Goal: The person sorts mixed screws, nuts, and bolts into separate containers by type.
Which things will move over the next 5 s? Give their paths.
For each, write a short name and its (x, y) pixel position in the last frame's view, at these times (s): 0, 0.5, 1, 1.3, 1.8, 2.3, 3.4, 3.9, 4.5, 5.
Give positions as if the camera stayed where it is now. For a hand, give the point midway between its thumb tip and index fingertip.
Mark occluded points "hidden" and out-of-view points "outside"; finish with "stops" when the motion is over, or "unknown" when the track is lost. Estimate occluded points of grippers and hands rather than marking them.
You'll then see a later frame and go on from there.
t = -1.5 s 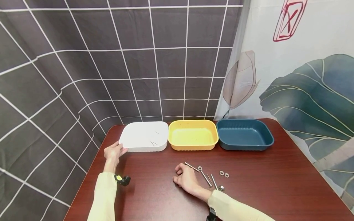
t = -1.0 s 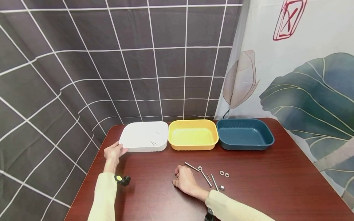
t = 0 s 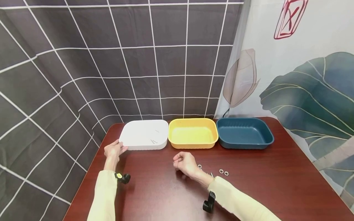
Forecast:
small thin nail: (174, 161) (170, 148) (164, 136) (161, 132) hidden hidden hidden hidden hidden hidden
left hand: (122, 143) (122, 143) (121, 143) (121, 142) (122, 142) (122, 142) (122, 142) (120, 142) (127, 148) (144, 145)
right hand: (177, 164) (172, 151) (166, 138) (162, 133) (162, 131) (163, 131) (192, 139) (202, 146) (209, 148) (212, 150)

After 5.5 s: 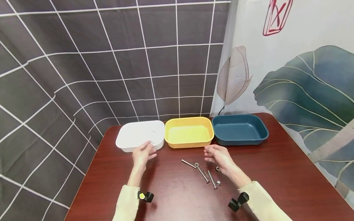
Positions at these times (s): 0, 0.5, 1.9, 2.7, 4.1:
left hand: (153, 143) (161, 143) (167, 139) stops
right hand: (208, 150) (207, 150) (205, 152) (205, 153) (205, 170)

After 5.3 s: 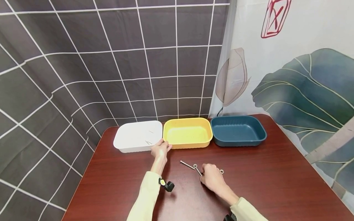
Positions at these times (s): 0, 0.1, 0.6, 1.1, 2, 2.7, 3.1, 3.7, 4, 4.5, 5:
long silver bolt: (200, 174) (200, 174) (200, 173) (202, 166) (201, 147) (196, 135) (195, 132) (179, 133) stops
right hand: (206, 177) (206, 178) (207, 177) (206, 170) (205, 148) (201, 136) (199, 133) (201, 130) (203, 131) (206, 144) (208, 151)

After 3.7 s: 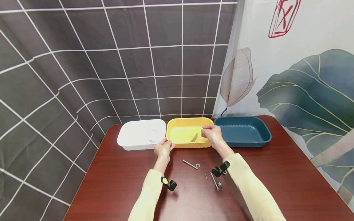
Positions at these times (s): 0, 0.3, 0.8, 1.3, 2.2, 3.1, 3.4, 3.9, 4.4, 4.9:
right hand: (205, 129) (206, 130) (209, 144) (211, 151) (211, 170) (218, 178) (219, 181) (218, 181) stops

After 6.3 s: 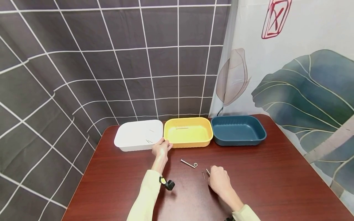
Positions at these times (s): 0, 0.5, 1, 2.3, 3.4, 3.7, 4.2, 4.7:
long silver bolt: (209, 174) (210, 163) (201, 141) (176, 131) stops
right hand: (215, 177) (213, 165) (204, 141) (204, 125) (200, 144) (195, 148) (188, 155) (185, 156)

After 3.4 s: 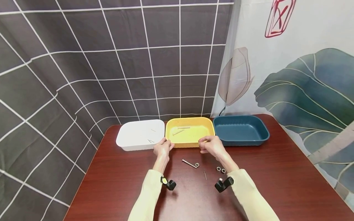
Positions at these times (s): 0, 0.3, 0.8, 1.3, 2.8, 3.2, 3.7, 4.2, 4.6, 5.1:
long silver bolt: (190, 164) (190, 164) (190, 164) (190, 164) (188, 174) (187, 177) (189, 167) (192, 146) (194, 132) hidden
right hand: (202, 144) (197, 148) (190, 155) (186, 157) (185, 168) (185, 175) (187, 163) (193, 142) (199, 128) (200, 132)

